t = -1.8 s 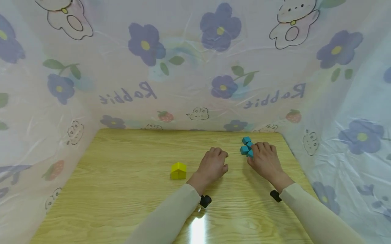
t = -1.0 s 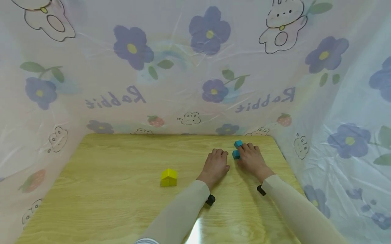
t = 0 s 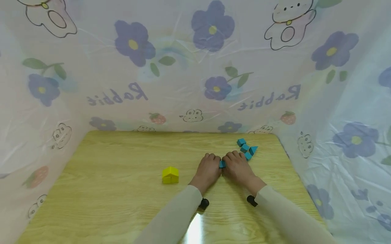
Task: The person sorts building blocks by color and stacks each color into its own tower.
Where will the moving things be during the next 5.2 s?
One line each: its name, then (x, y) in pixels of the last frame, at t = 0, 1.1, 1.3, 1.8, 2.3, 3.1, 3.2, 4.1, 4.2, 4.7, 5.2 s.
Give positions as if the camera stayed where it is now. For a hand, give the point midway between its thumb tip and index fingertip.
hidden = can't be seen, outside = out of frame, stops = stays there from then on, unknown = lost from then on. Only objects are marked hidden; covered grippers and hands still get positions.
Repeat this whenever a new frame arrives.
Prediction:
blue cube block: (222, 164) (204, 185) (206, 184) stops
blue cube block: (249, 155) (249, 155) (249, 155) (249, 155) (249, 155) (249, 155) (249, 155) (247, 156) (247, 156) (243, 158) (237, 162)
left hand: (221, 166) (201, 187) stops
right hand: (225, 165) (210, 186) (211, 186) (212, 185) (213, 185) (223, 175) (227, 170) (253, 159) (253, 159) (249, 160) (243, 163)

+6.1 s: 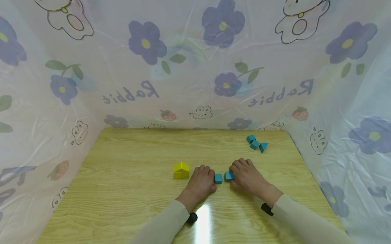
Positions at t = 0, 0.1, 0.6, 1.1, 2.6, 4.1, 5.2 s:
blue cube block: (255, 144) (255, 144) (255, 144) (255, 144) hidden (253, 146) (240, 150)
right hand: (235, 176) (234, 177) (231, 178) (230, 179) (247, 153) (260, 148) (245, 151)

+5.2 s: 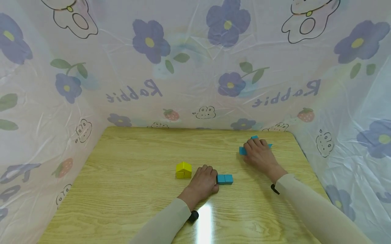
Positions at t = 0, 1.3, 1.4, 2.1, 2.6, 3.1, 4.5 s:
blue cube block: (243, 151) (224, 174) stops
right hand: (248, 152) (228, 176) (228, 177) (227, 178) (227, 178) (234, 162) (261, 139)

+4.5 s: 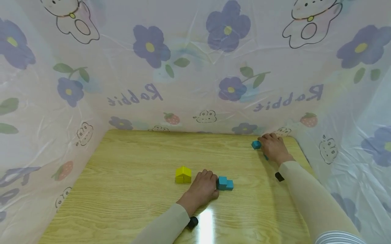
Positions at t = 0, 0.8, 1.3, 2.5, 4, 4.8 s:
blue cube block: (256, 144) (250, 147) (240, 154) (235, 176) (231, 180) (231, 180)
right hand: (263, 144) (255, 148) (245, 156) (240, 177) (236, 182) (236, 181)

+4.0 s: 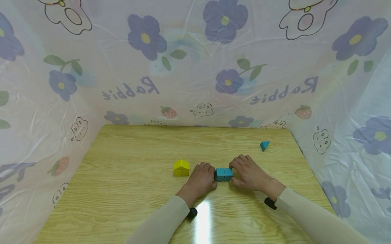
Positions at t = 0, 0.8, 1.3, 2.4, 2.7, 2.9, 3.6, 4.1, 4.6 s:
blue triangular block: (265, 145) (265, 145) (265, 145) (265, 145) (263, 146) (263, 147) (258, 151) (259, 154) (256, 155)
right hand: (233, 174) (233, 174) (233, 174) (263, 144) (266, 145) (267, 145) (266, 152) (266, 152) (262, 155)

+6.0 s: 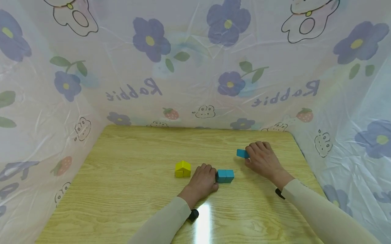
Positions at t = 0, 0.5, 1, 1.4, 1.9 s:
blue triangular block: (243, 154) (232, 164) (227, 170) stops
right hand: (251, 155) (239, 165) (233, 171) stops

